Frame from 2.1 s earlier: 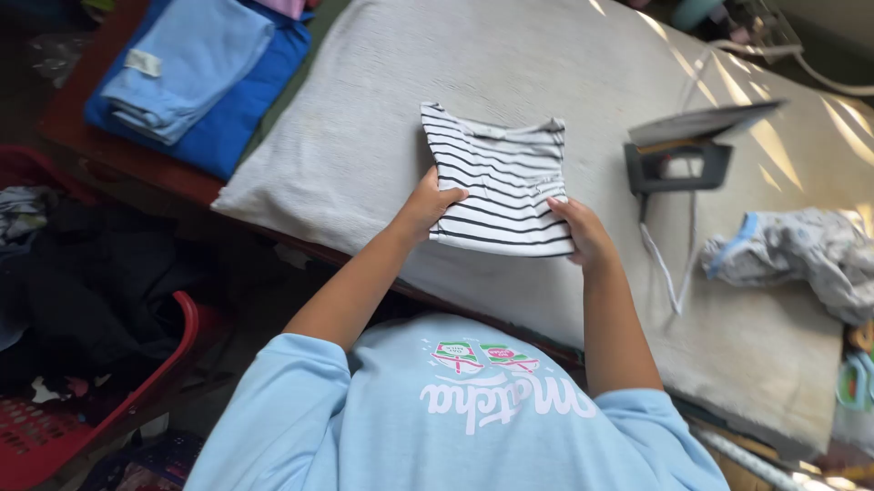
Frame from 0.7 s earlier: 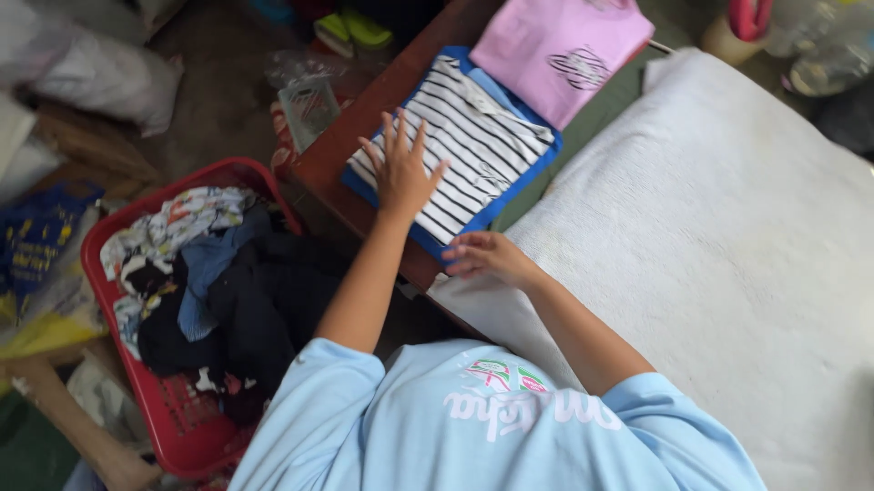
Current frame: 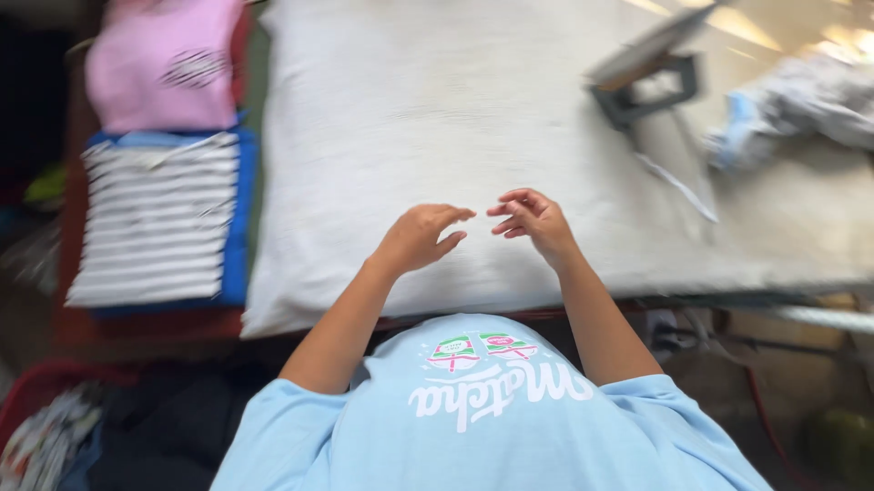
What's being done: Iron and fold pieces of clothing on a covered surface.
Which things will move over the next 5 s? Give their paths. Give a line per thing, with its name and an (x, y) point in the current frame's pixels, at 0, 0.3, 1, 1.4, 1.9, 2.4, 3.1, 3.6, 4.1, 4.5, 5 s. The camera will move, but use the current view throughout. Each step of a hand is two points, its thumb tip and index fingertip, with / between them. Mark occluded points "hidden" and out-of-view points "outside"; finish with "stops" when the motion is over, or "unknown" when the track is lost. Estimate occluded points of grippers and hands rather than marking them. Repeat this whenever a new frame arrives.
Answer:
patterned baby shirt with blue cuffs: (799, 106) (799, 106) (626, 178) (483, 168) (454, 90) (434, 108) (456, 141) (469, 130) (408, 57) (408, 124) (400, 123)
left hand: (464, 234)/(474, 216) (570, 213)/(579, 199) (591, 183)/(588, 167) (423, 116)/(428, 92) (384, 160)/(383, 132) (459, 174)/(435, 155) (467, 197)/(467, 171) (401, 126)/(414, 91) outside/(295, 17) (405, 201)/(393, 200) (421, 171)/(409, 169)
right hand: (512, 202)/(503, 200) (667, 167)/(662, 168) (646, 199)/(648, 175) (589, 188)/(585, 153) (576, 124)/(561, 120) (564, 136)/(572, 119) (534, 135)/(552, 123) (670, 115)/(684, 114) (645, 86)/(708, 32) (603, 172)/(615, 159) (589, 165)/(603, 158)

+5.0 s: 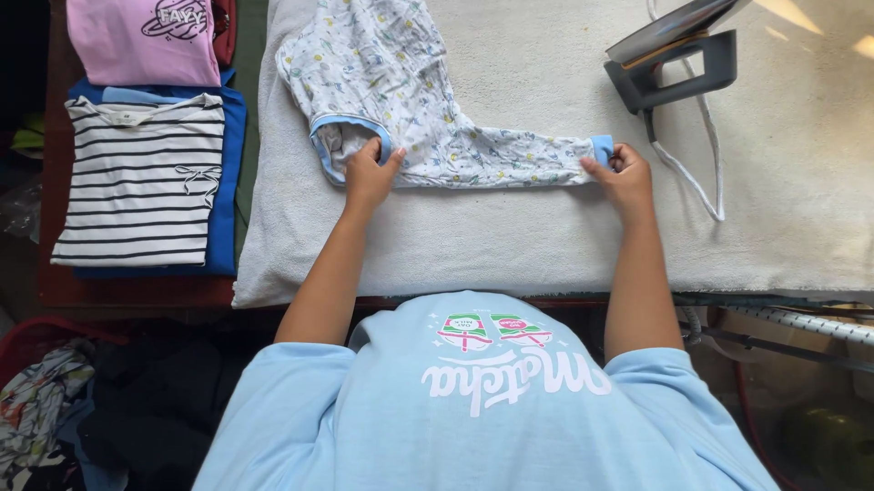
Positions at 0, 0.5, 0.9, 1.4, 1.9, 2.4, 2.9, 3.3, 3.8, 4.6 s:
patterned baby shirt with blue cuffs: (389, 95) (394, 105) (394, 97) (394, 102) (392, 109) (396, 108) (396, 108) (390, 115) (389, 112) (396, 113)
gray electric iron: (673, 57) (673, 57) (673, 57) (673, 57) (673, 57) (661, 75) (600, 172) (534, 194) (505, 190) (537, 202)
left hand: (404, 150)/(393, 146) (409, 179)/(387, 176) (435, 169)/(417, 113) (507, 185)/(515, 157) (570, 202)/(584, 185) (485, 177)/(484, 147) (418, 174)/(404, 138) (404, 167)/(380, 171) (397, 169)/(384, 166) (402, 167)/(385, 162)
right hand: (582, 163)/(599, 156) (625, 170)/(618, 188) (619, 172)/(625, 180) (619, 171)/(628, 167) (648, 167)/(683, 135) (652, 69)/(677, 62) (572, 179)/(599, 159) (511, 205)/(543, 185) (494, 204)/(524, 182) (522, 220)/(536, 196)

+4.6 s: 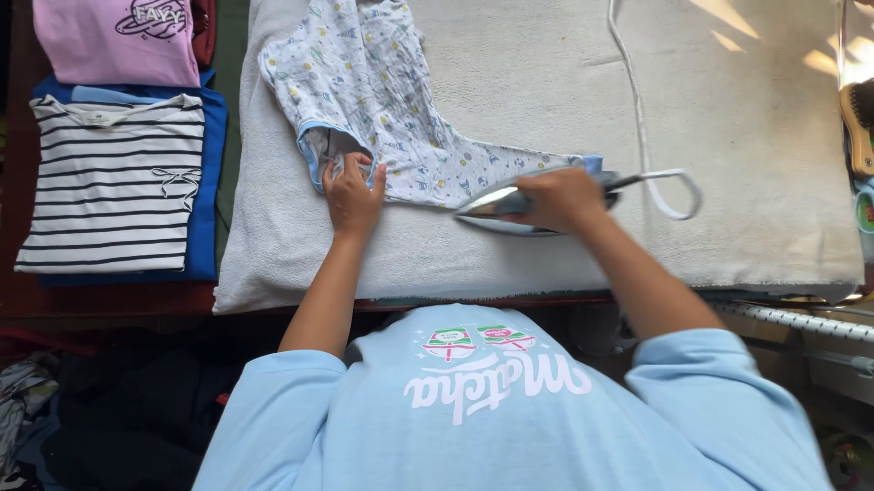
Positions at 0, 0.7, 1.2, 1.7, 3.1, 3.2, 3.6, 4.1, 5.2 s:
patterned baby shirt with blue cuffs: (376, 109) (385, 122) (371, 95) (418, 136) (397, 118) (356, 111) (388, 120) (402, 143) (393, 149)
gray electric iron: (533, 202) (675, 143) (721, 150) stops
left hand: (384, 165)/(366, 160) (429, 194)/(394, 163) (331, 63)/(306, 19) (363, 96)/(380, 84) (237, 54)/(232, 34) (185, 58)/(168, 38) outside (397, 69)/(406, 53) (448, 166)/(461, 155)
right hand: (506, 217)/(519, 192) (598, 124)/(624, 92) (507, 169)/(503, 160) (494, 145)/(519, 95) (667, 125)/(671, 121) (682, 138)/(684, 128) (661, 123)/(668, 116) (602, 159)/(661, 122) (602, 165)/(646, 124)

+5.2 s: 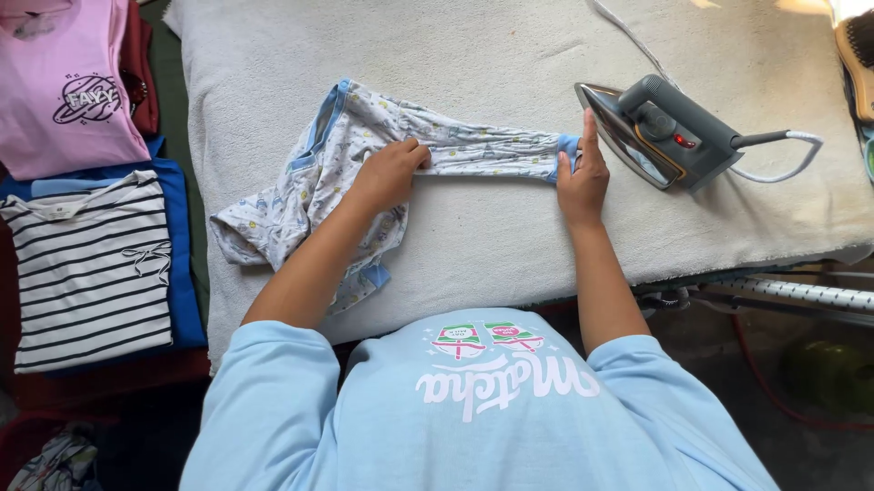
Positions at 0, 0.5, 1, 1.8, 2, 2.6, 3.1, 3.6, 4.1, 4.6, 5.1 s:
gray electric iron: (662, 134) (662, 134) (662, 134) (525, 151) (519, 157) (467, 138) (457, 152) (457, 143) (442, 131) (495, 153) (522, 144)
left hand: (411, 177)/(422, 164) (454, 164)/(452, 126) (523, 155)/(535, 152) (374, 85)/(345, 77) (366, 66)/(344, 74) (377, 102)/(376, 89) (364, 121)/(366, 89) (355, 119)/(368, 90) (353, 115)/(365, 87) (355, 109)/(368, 83) (368, 113)/(372, 87)
right hand: (562, 154)/(593, 108) (563, 180)/(593, 133) (600, 152)/(611, 125) (503, 143)/(538, 132) (505, 160)/(536, 143) (449, 143)/(484, 128) (440, 143)/(470, 127) (441, 137)/(471, 123) (428, 122)/(462, 106) (475, 149)/(501, 131) (498, 130)/(540, 123)

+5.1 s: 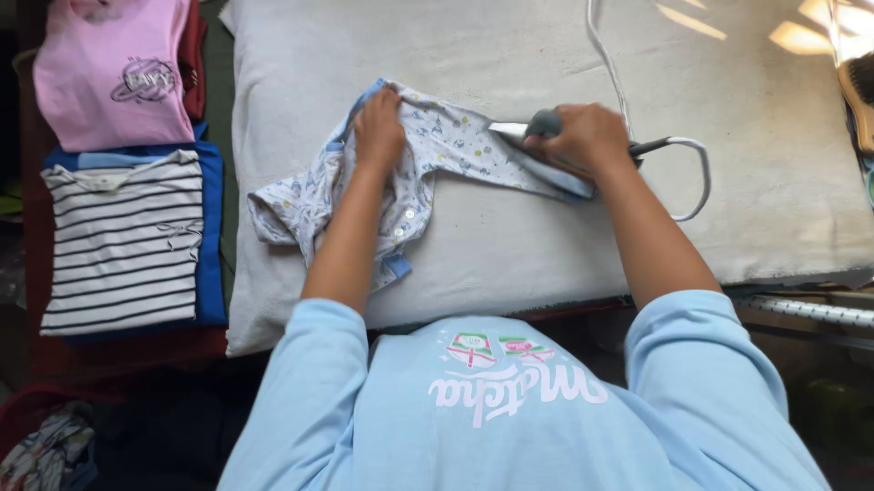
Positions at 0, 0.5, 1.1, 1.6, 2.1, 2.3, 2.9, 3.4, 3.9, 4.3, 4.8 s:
patterned baby shirt with blue cuffs: (389, 180) (389, 180) (381, 170) (488, 148) (422, 154) (412, 158) (470, 112) (438, 108) (462, 123) (470, 141) (474, 162)
gray electric iron: (553, 153) (573, 149) (682, 102) stops
left hand: (395, 126)/(400, 103) (432, 133)/(412, 106) (459, 137)/(437, 117) (465, 124)/(501, 97) (359, 82)/(378, 67) (312, 98)/(329, 78) (328, 92)/(339, 76) (355, 160)/(352, 181) (379, 171)/(376, 187) (378, 189)/(357, 177) (396, 161)/(383, 165)
right hand: (523, 145)/(562, 140) (530, 135)/(562, 130) (534, 171)/(535, 148) (534, 158)/(566, 74) (516, 151)/(513, 123) (535, 158)/(521, 141) outside (509, 156)/(530, 156) (546, 158)/(561, 151) (576, 177)/(602, 158) (524, 182)/(526, 147)

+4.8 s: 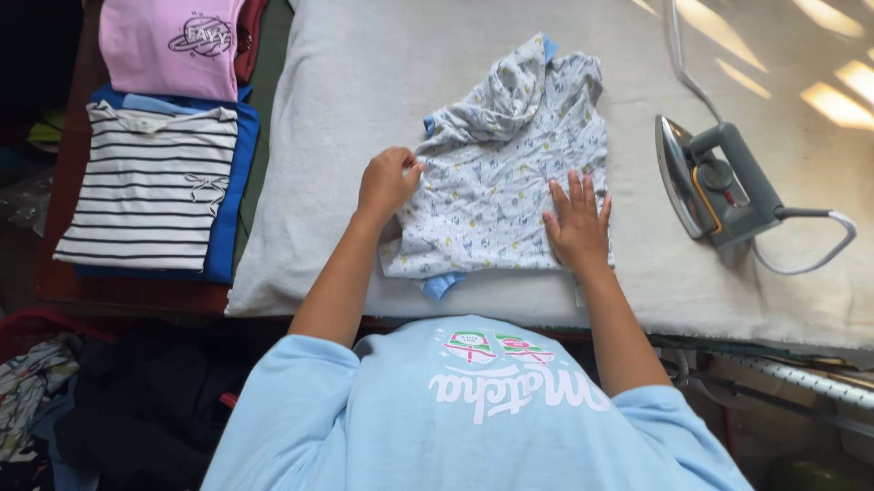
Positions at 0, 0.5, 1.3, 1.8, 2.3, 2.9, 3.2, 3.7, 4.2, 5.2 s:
patterned baby shirt with blue cuffs: (498, 184) (498, 184) (507, 176) (508, 172) (504, 170) (502, 163) (504, 166) (494, 158) (494, 158) (505, 171)
left hand: (422, 169)/(409, 170) (421, 170)/(414, 160) (445, 81)/(446, 73) (448, 65)/(428, 58) (419, 113)/(419, 94) (390, 77)/(389, 69) (430, 38)/(415, 34) (443, 51)/(423, 11) (487, 178)/(486, 136) (431, 254)/(407, 253)
right hand: (544, 214)/(552, 180) (545, 214)/(554, 181) (579, 75)/(591, 82) (595, 49)/(597, 54) (594, 54)/(594, 53) (603, 48)/(600, 52) (610, 54)/(610, 50) (512, 105)/(531, 57) (485, 187)/(497, 144) (582, 252)/(608, 253)

